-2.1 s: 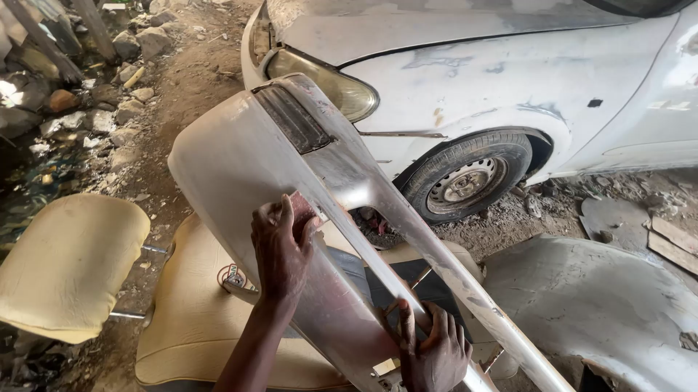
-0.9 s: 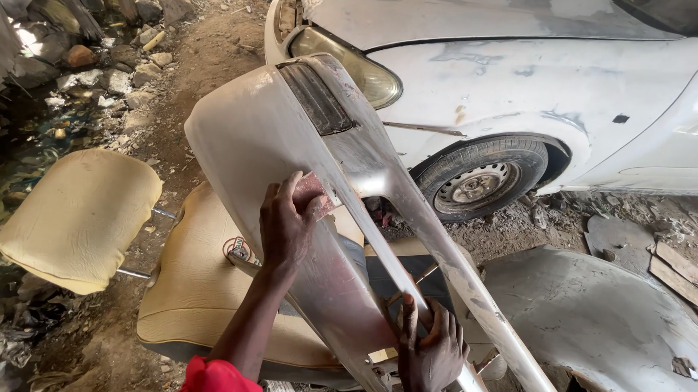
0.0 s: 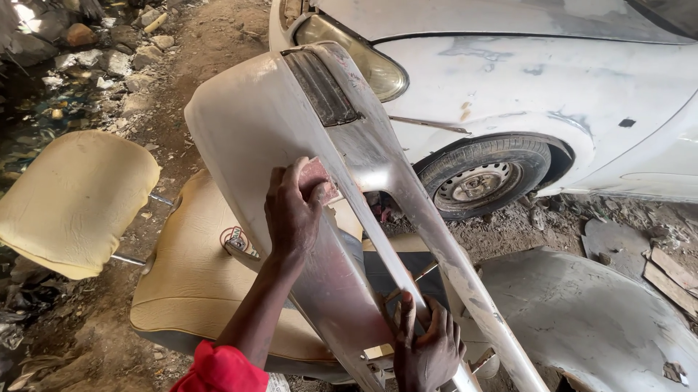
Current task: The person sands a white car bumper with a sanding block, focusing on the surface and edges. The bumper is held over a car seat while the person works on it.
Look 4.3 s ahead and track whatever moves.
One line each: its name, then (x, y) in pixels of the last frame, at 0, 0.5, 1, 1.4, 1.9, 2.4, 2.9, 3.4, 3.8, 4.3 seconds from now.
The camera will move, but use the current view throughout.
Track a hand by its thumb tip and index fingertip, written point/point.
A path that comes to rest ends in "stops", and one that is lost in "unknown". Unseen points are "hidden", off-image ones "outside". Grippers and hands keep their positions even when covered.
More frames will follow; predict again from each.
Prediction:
reddish sanding block: (314, 181) (320, 186) (294, 177) (299, 181) (296, 173) (306, 196) (313, 205) (322, 219) (326, 227) (331, 235)
left hand: (323, 184)/(305, 158) (330, 193)/(313, 165) (301, 178)/(273, 148) (306, 185)/(296, 157) (302, 174)/(281, 147) (298, 209)/(315, 212) (301, 216)/(318, 219) (321, 235)/(331, 238) (330, 243)/(331, 244) (337, 260)/(342, 240)

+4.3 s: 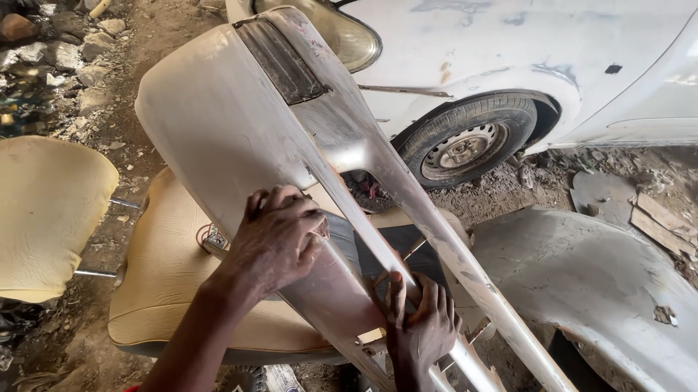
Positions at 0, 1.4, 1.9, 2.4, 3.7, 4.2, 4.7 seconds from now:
reddish sanding block: (308, 219) (327, 251) (319, 242) (323, 242) (300, 211) (314, 230) (342, 260)
left hand: (316, 244)/(320, 222) (341, 281)/(343, 264) (321, 260)/(337, 247) (324, 263)/(340, 254) (291, 234)/(304, 206) (311, 256)/(328, 245) (335, 294)/(360, 266)

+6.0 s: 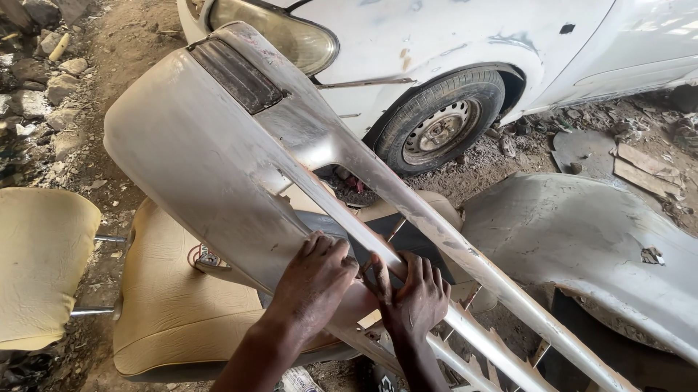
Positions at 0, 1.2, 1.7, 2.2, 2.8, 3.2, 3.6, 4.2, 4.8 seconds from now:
silver-white car bumper: (296, 183) (296, 182) (294, 182) (294, 182) (294, 183) (297, 182) (295, 177) (301, 172) (305, 168)
reddish sanding block: (338, 257) (340, 257) (337, 257) (334, 253) (312, 230) (210, 218) (298, 263) (289, 237) (266, 221)
left hand: (321, 283)/(343, 276) (336, 278)/(347, 285) (340, 277)/(347, 283) (337, 277)/(348, 274) (300, 247)/(334, 232) (203, 240)/(210, 204) (306, 283)/(303, 266) (341, 267)/(286, 238) (313, 253)/(264, 224)
right hand: (375, 260)/(398, 261) (375, 259)/(398, 260) (377, 258)/(398, 259) (376, 258)/(398, 259) (376, 259)/(397, 260) (380, 253)/(401, 258) (377, 250)/(402, 249) (380, 242)/(399, 247) (375, 234)/(398, 241)

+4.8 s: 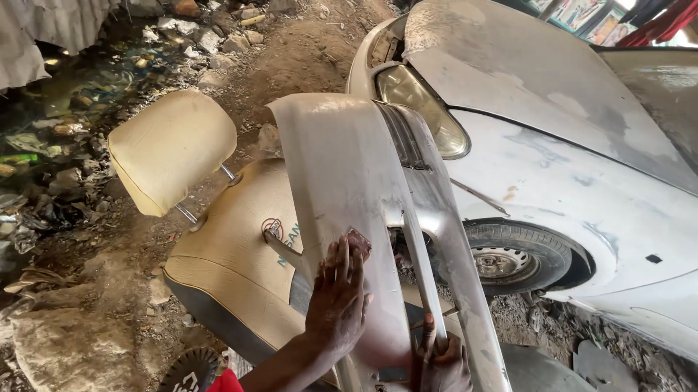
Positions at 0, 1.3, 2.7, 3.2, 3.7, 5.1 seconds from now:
silver-white car bumper: (404, 226) (405, 226) (403, 228) (403, 229) (402, 229) (403, 251)
reddish sanding block: (356, 245) (358, 224) (355, 212) (351, 212) (347, 213) hidden
left hand: (369, 295)/(356, 247) (375, 265)/(362, 219) (383, 254)/(361, 207) (378, 248)/(352, 206) (376, 253)/(352, 210) unknown
right hand: (429, 316)/(438, 335) (432, 317)/(436, 346) (432, 321)/(435, 353) (428, 323)/(435, 348) (430, 322)/(435, 351) (425, 320)/(431, 343)

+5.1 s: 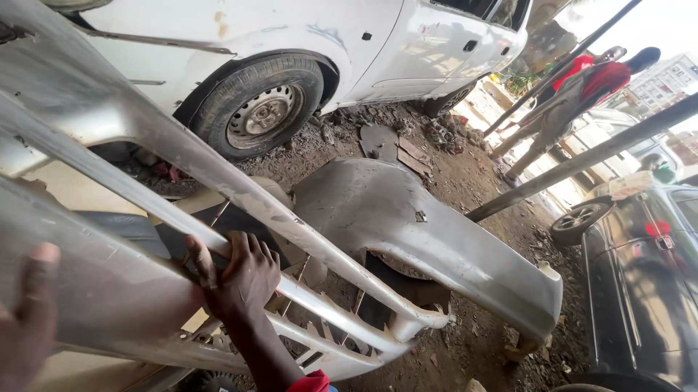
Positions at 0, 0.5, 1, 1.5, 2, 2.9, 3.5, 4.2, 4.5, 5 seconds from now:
silver-white car bumper: (93, 185) (71, 174) (79, 157) (76, 159) (71, 159) (71, 159) (66, 159) (75, 160) (76, 157) (83, 158)
reddish sanding block: hidden hidden outside outside outside outside outside outside (4, 230) (12, 226)
right hand: (191, 240)/(221, 249) (191, 240)/(220, 247) (212, 238)/(233, 253) (207, 237)/(236, 252) (205, 239)/(233, 251) (204, 239)/(234, 255) (202, 238)/(231, 258) (207, 238)/(235, 256) (206, 235)/(233, 242) (210, 235)/(235, 246)

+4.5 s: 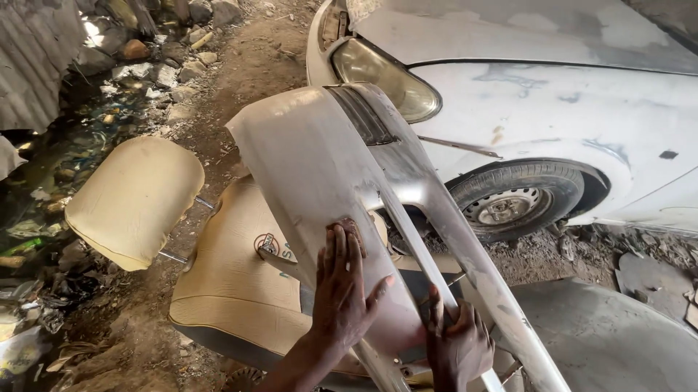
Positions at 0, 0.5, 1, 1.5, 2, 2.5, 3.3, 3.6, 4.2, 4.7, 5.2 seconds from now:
reddish sanding block: (348, 236) (351, 236) (355, 224) (359, 226) (362, 229) (364, 236) (361, 230) (349, 225) (353, 227) (345, 210) (357, 204)
left hand: (388, 272)/(350, 228) (394, 276)/(353, 226) (399, 263)/(358, 215) (402, 268)/(360, 217) (406, 271)/(365, 218) (412, 284)/(371, 227) (401, 280)/(362, 226) (391, 268)/(348, 222) (388, 273)/(352, 225) (389, 253)/(359, 206) (393, 239)/(362, 198)
right hand: (434, 291)/(449, 307) (437, 292)/(449, 312) (437, 290)/(451, 306) (434, 291)/(446, 313) (434, 291)/(447, 314) (432, 292)/(445, 320) (433, 294)/(446, 313) (431, 293)/(446, 310) (428, 291)/(443, 309) (434, 307)/(444, 317) (438, 293)/(452, 308)

